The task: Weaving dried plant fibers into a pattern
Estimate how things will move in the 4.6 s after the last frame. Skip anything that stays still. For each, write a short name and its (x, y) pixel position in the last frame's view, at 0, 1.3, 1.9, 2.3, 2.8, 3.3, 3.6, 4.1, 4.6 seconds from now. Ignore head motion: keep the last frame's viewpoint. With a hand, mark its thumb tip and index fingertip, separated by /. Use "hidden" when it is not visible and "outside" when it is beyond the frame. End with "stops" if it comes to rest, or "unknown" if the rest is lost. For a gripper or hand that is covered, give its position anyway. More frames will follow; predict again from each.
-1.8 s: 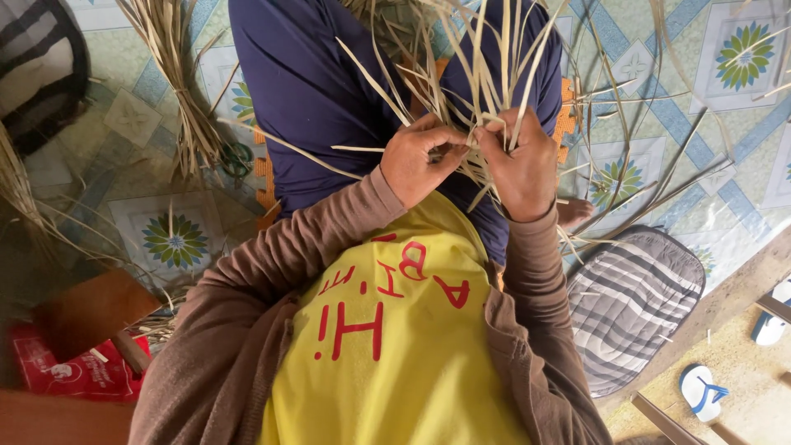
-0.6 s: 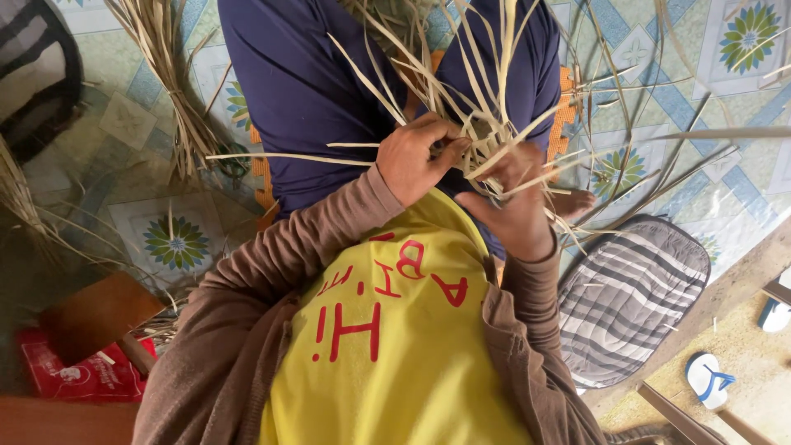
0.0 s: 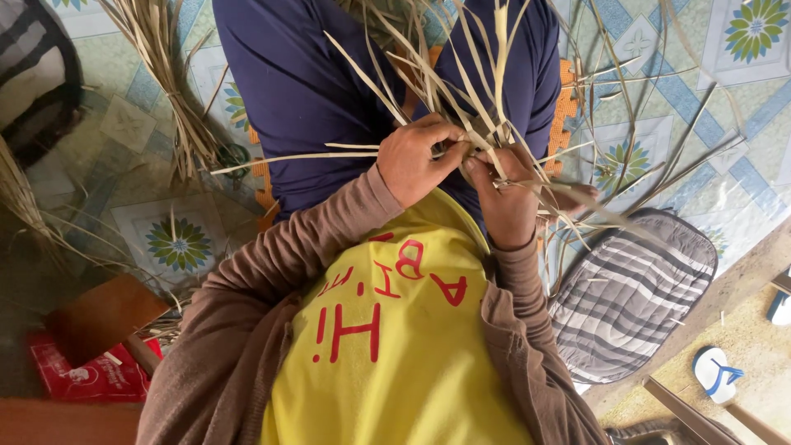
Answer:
partly woven dried leaf strips: (484, 143) (480, 158) (478, 168) (479, 163) (476, 158) (475, 158) (472, 157) (469, 153) (474, 156)
left hand: (461, 142)/(462, 139) (462, 149)/(466, 145) (461, 149)/(472, 145) (458, 151)/(470, 150) (462, 150)/(457, 157) (472, 154)/(467, 155) (468, 154)/(458, 157) (455, 156)/(453, 159) (460, 158)/(458, 158)
right hand: (467, 161)/(478, 161) (476, 161)/(494, 168) (474, 185)/(481, 183) (473, 166)/(492, 165) (480, 172)/(481, 186) (491, 149)/(476, 162) (490, 174)/(483, 173) (620, 253)/(573, 236) (473, 173)/(489, 163)

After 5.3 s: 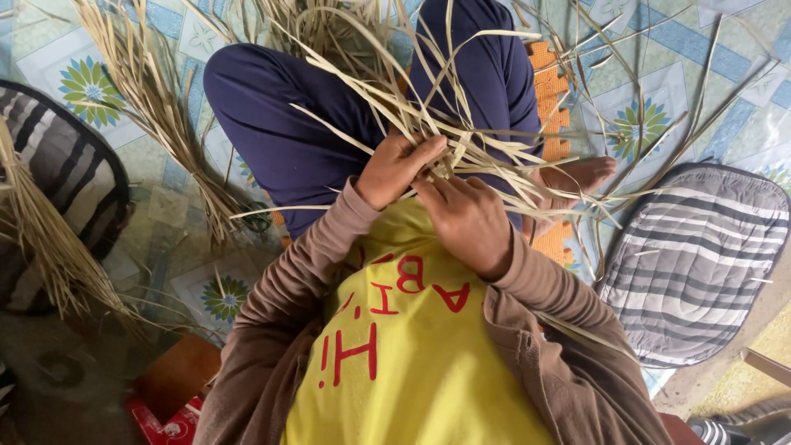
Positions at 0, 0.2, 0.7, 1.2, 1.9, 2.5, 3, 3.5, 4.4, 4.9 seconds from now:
partly woven dried leaf strips: (452, 151) (450, 152) (443, 149) (451, 143) (443, 136) (440, 139) (443, 140) (446, 140) (441, 146) (446, 138)
left hand: (445, 139)/(429, 173) (444, 150)/(436, 170) (408, 162)/(392, 142) (439, 153)/(434, 159) (255, 189)/(258, 178) (404, 126)/(383, 152) (410, 135)/(398, 141) (428, 162)/(428, 157) (433, 161)/(430, 159) (432, 156)/(434, 153)
right hand: (427, 188)/(420, 185) (419, 194)/(417, 193) (433, 178)/(453, 173) (437, 173)/(451, 174) (441, 162)/(458, 166) (432, 168)/(454, 171) (435, 168)/(455, 170) (439, 164)/(458, 167) (440, 135)/(446, 129) (466, 111)/(477, 113)

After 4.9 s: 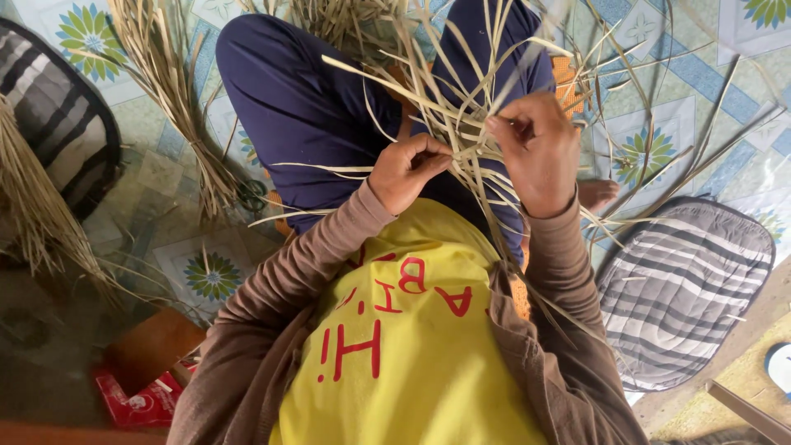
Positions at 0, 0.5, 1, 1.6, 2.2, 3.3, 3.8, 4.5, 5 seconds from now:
partly woven dried leaf strips: (467, 141) (457, 138) (462, 141) (469, 149) (474, 150) (473, 147) (470, 148) (476, 158) (475, 161)
left hand: (448, 157)/(451, 154) (454, 153)/(454, 148) (452, 146)/(457, 144) (456, 146)/(457, 147) (454, 151)/(457, 151) (461, 151)/(464, 149) (459, 152)/(466, 146) (461, 158)/(461, 151) (464, 159)/(466, 156)
right hand: (493, 117)/(506, 120) (451, 141)/(462, 132) (462, 137)/(468, 135) (455, 177)/(463, 177) (459, 171)/(468, 175) (474, 160)/(472, 146) (466, 147)/(471, 144) (475, 176)/(487, 176) (487, 153)/(476, 143)

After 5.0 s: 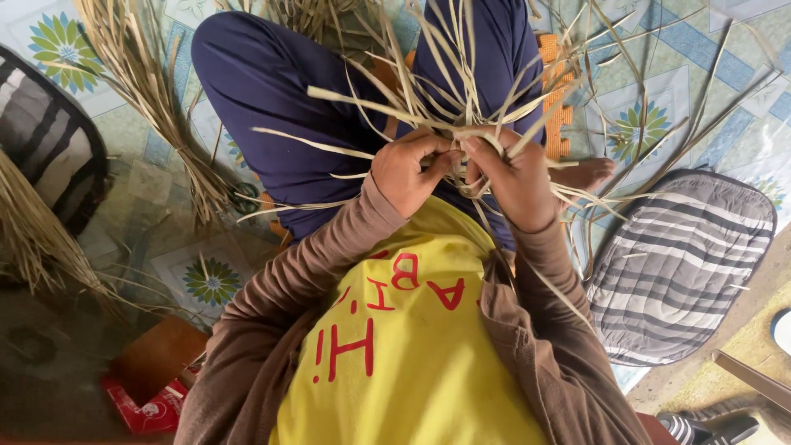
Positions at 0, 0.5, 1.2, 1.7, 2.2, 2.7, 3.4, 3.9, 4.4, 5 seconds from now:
partly woven dried leaf strips: (465, 151) (462, 144) (460, 140) (462, 139) (464, 138) (455, 141) (453, 135) (447, 133) (432, 141) (447, 145)
left hand: (454, 149)/(455, 146) (451, 148)/(447, 139) (457, 139)/(450, 154) (452, 137)/(444, 148) (457, 145)/(450, 151) (455, 146)/(438, 156) (461, 158)/(446, 136) (440, 151)/(435, 136) (423, 177)/(422, 174) (436, 146)/(431, 150)
right hand: (475, 142)/(464, 133) (475, 130)/(473, 119) (470, 209)/(494, 203) (451, 169)/(458, 160) (492, 119)/(499, 101) (449, 154)/(458, 133) (468, 144)/(462, 131) (452, 133)/(447, 133) (445, 133)/(442, 142) (454, 150)/(445, 150)

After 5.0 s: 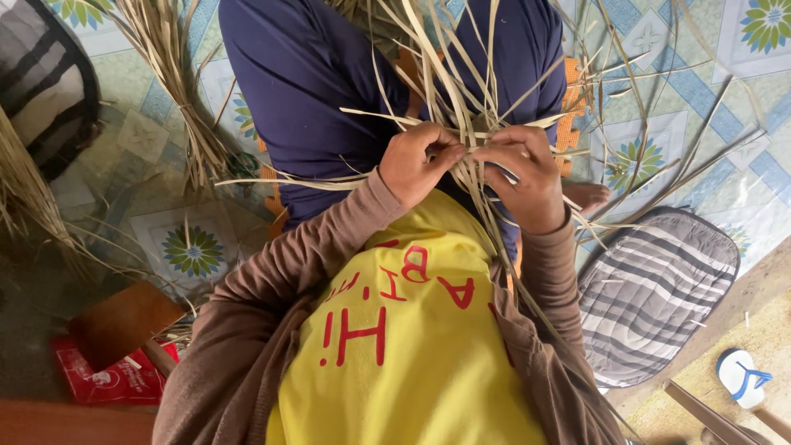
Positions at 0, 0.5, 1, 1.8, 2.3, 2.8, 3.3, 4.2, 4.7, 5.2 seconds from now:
partly woven dried leaf strips: (475, 148) (475, 150) (487, 146) (488, 158) (486, 160) (491, 164) (490, 166) (485, 163) (472, 165) (478, 168)
left hand: (462, 147)/(455, 150) (469, 150)/(471, 149) (475, 155)/(484, 151) (477, 159)/(484, 152) (472, 163)/(474, 156) (486, 165)/(484, 163) (478, 161)/(474, 162) (480, 163)/(478, 163) (450, 181)/(443, 173) (471, 161)/(465, 162)
right hand: (482, 154)/(475, 152) (478, 148)/(478, 141) (491, 161)/(487, 159) (497, 146)/(502, 142) (485, 169)/(491, 165) (500, 151)/(505, 151) (473, 238)/(459, 213) (497, 164)/(497, 161) (471, 174)/(486, 156) (476, 183)/(491, 171)

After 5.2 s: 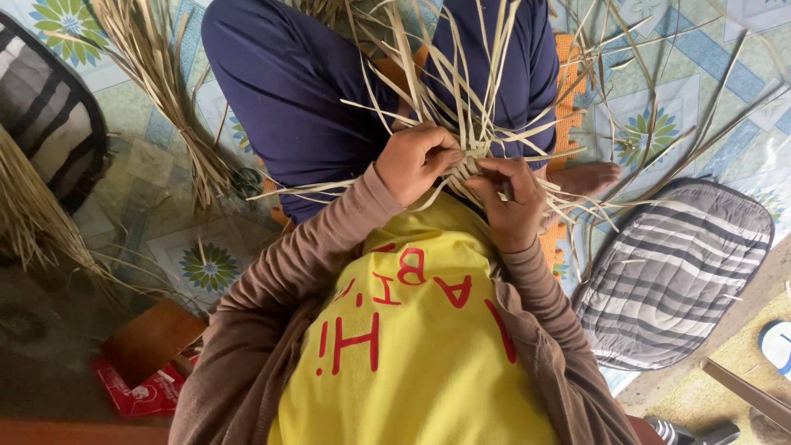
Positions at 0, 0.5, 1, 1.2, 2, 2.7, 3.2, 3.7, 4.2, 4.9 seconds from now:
left hand: (462, 153)/(457, 153) (465, 162)/(469, 160) (466, 160)/(471, 156) (467, 161)/(474, 157) (465, 160)/(466, 155) (471, 168)/(471, 164) (457, 139)/(459, 156) (310, 77)/(286, 61) (459, 153)/(445, 155) (452, 152)/(456, 153)
right hand: (470, 174)/(484, 160) (470, 173)/(472, 174) (488, 173)/(476, 159) (498, 141)/(486, 115) (480, 184)/(477, 176) (477, 171)/(480, 170) (467, 171)/(473, 150) (469, 176)/(470, 142) (464, 174)/(478, 135) (462, 176)/(464, 172)

